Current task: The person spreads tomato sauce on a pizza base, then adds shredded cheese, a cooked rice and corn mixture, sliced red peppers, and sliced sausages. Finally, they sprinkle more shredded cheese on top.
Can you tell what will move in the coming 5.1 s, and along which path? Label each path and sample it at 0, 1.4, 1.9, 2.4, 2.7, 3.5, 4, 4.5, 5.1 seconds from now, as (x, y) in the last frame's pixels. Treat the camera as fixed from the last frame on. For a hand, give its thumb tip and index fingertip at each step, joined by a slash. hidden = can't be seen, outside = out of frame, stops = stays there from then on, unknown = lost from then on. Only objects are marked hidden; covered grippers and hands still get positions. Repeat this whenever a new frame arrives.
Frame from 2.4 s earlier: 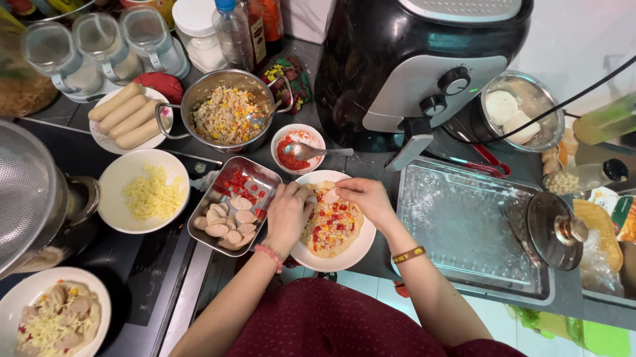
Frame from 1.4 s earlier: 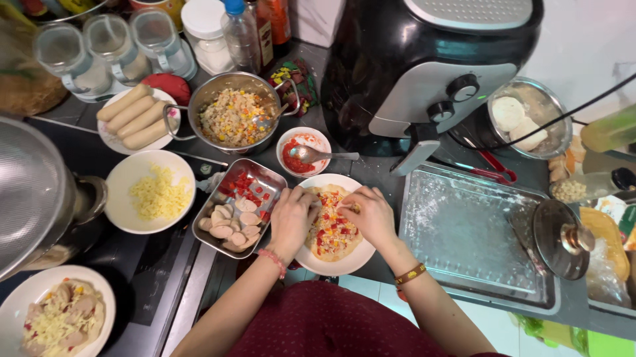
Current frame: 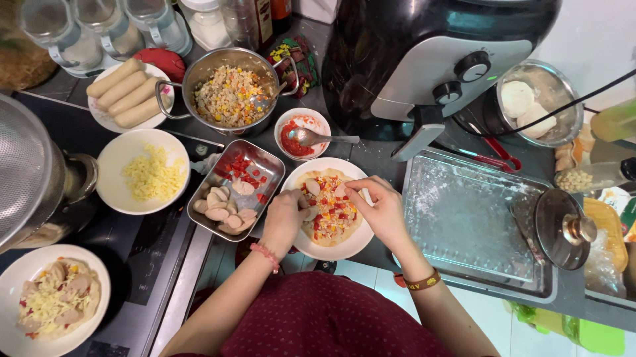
pink oval sausage slice: (310, 212) (330, 219) (328, 231) stops
left hand: (309, 212)/(304, 209) (331, 218)/(330, 209) (309, 223)/(310, 214) (312, 225)/(311, 218) (285, 210)/(284, 203) (253, 209)/(253, 203) (324, 215)/(317, 204) (296, 215)/(296, 207) (219, 211)/(213, 206)
right hand: (347, 191)/(345, 185) (335, 215)/(333, 211) (333, 231)/(333, 225) (324, 232)/(325, 226) (326, 225)/(326, 221) (338, 207)/(334, 201) (350, 217)/(350, 209) (344, 220)/(346, 216) (300, 219)/(300, 214)

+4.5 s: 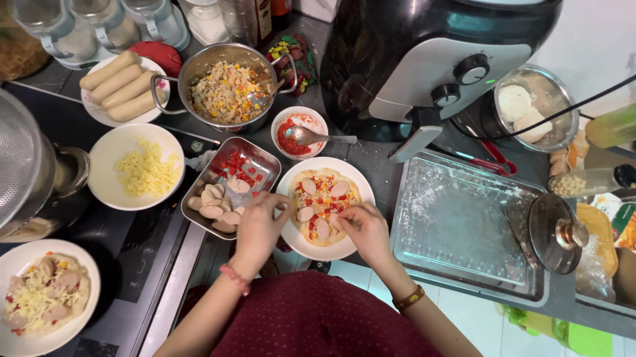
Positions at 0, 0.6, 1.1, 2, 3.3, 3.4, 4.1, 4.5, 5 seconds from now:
left hand: (290, 214)/(290, 206) (212, 208)/(206, 202) (270, 207)/(260, 202) (307, 213)/(306, 208) (297, 222)/(293, 215) (297, 220)/(292, 212) (305, 209)/(305, 202) (224, 205)/(221, 189) (238, 191)/(233, 180)
right hand: (338, 220)/(340, 215) (294, 218)/(294, 212) (314, 205)/(308, 193) (344, 209)/(343, 201) (301, 195)/(302, 185) (299, 198)/(299, 187) (333, 197)/(333, 187) (314, 189)/(313, 180) (294, 193)/(291, 188)

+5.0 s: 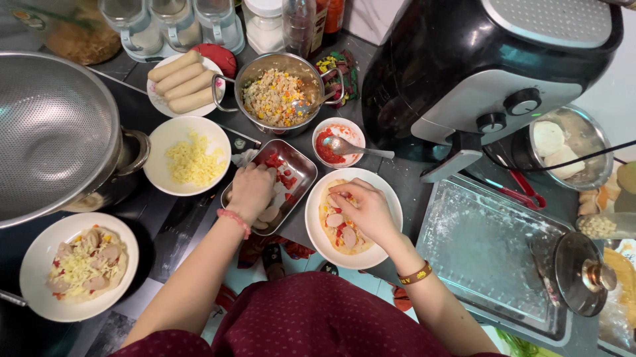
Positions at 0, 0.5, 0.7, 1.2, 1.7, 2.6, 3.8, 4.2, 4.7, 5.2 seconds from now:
pink oval sausage slice: (288, 182) (302, 179) (351, 185) (367, 192) (364, 189) (360, 194) hidden (361, 195) stops
left hand: (271, 191)/(268, 180) (305, 189)/(300, 178) (355, 195)/(354, 182) (357, 190)/(356, 187) (348, 200)/(349, 198) (345, 193)/(345, 188) (254, 187)/(252, 181) (249, 188)/(251, 182) (265, 197)/(265, 196) (329, 201)/(329, 183)
right hand: (334, 197)/(331, 192) (345, 193)/(342, 185) (356, 183)/(353, 173) (367, 185)/(366, 179) (362, 193)/(361, 180) (362, 190)/(362, 185) (359, 198)/(361, 185) (366, 201)/(370, 191) (354, 197)/(354, 191) (334, 200)/(330, 184)

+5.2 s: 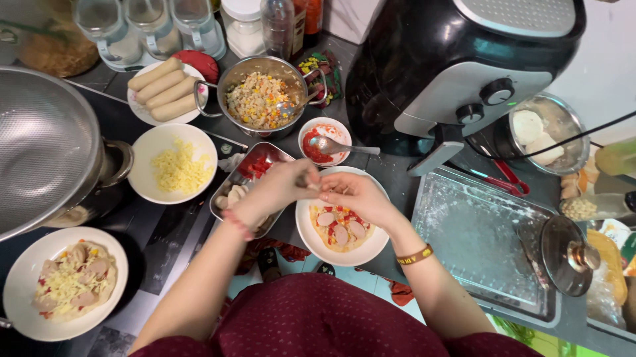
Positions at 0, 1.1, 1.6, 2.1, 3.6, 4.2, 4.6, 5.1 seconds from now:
pink oval sausage slice: (313, 184) (337, 196) stops
left hand: (318, 200)/(317, 182) (325, 200)/(325, 195) (340, 200)/(336, 198) (338, 213)/(334, 208) (334, 225)/(333, 223) (295, 212)/(295, 206) (185, 212)/(169, 210) (164, 206)/(149, 209)
right hand: (323, 198)/(317, 183) (344, 191)/(346, 186) (350, 199)/(349, 190) (363, 212)/(365, 206) (357, 231)/(359, 227) (341, 217)/(339, 212) (186, 183)/(169, 164) (178, 178)/(170, 176)

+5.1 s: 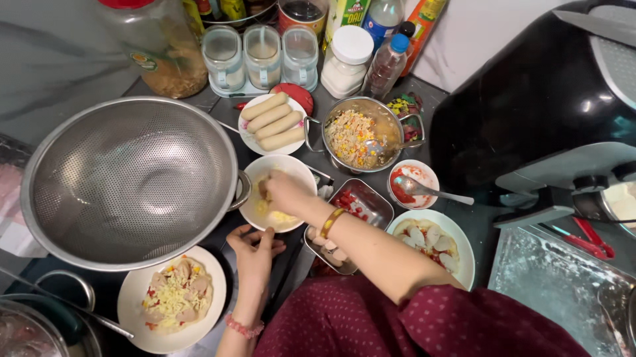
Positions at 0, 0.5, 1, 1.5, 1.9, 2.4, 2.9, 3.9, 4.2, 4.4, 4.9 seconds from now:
pinch of shredded cheese: (265, 188) (277, 183) (333, 197) (456, 240) (460, 254) (453, 261) (436, 249) (431, 235) (421, 248) (435, 268) (434, 265)
left hand: (267, 230)/(250, 229) (275, 235)/(270, 227) (299, 235)/(295, 225) (386, 242)/(386, 233) (402, 247)/(400, 240) (406, 248)/(404, 243) (403, 253)/(403, 246) (402, 245)/(403, 240) (392, 242)/(395, 234) (396, 246)/(399, 238) (410, 256)/(414, 247)
right hand: (271, 200)/(264, 198) (272, 188)/(269, 183) (327, 189)/(324, 180) (443, 245)/(443, 231) (445, 258)/(445, 242) (440, 259)/(436, 250) (424, 249)/(422, 240) (423, 236)/(420, 228) (411, 251)/(408, 244) (422, 270)/(418, 262) (422, 270)/(425, 259)

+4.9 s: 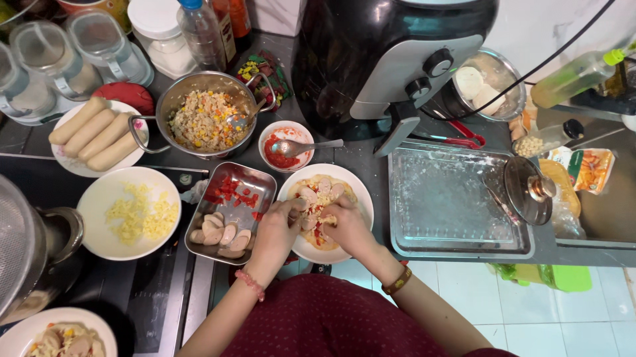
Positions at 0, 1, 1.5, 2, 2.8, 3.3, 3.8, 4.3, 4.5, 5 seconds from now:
pinch of shredded cheese: (328, 219) (347, 191) (321, 210) stops
pinch of shredded cheese: hidden hidden hidden hidden hidden hidden (128, 222) (134, 219) (134, 210) (322, 195)
left hand: (301, 221)/(302, 210) (291, 227)/(292, 226) (295, 234)/(292, 229) (322, 215)/(317, 212) (284, 208)/(279, 203) (183, 252)/(178, 245) (141, 258)/(116, 261) (135, 261)/(113, 266) (136, 264)/(112, 269) (264, 230)/(260, 217)
right hand: (324, 227)/(324, 215) (341, 196)/(339, 188) (333, 218)/(331, 213) (345, 209)/(340, 201) (309, 193)/(306, 187) (176, 205)/(171, 197) (127, 221)/(119, 216) (133, 239)/(127, 227) (124, 227)/(121, 211) (316, 205)/(317, 191)

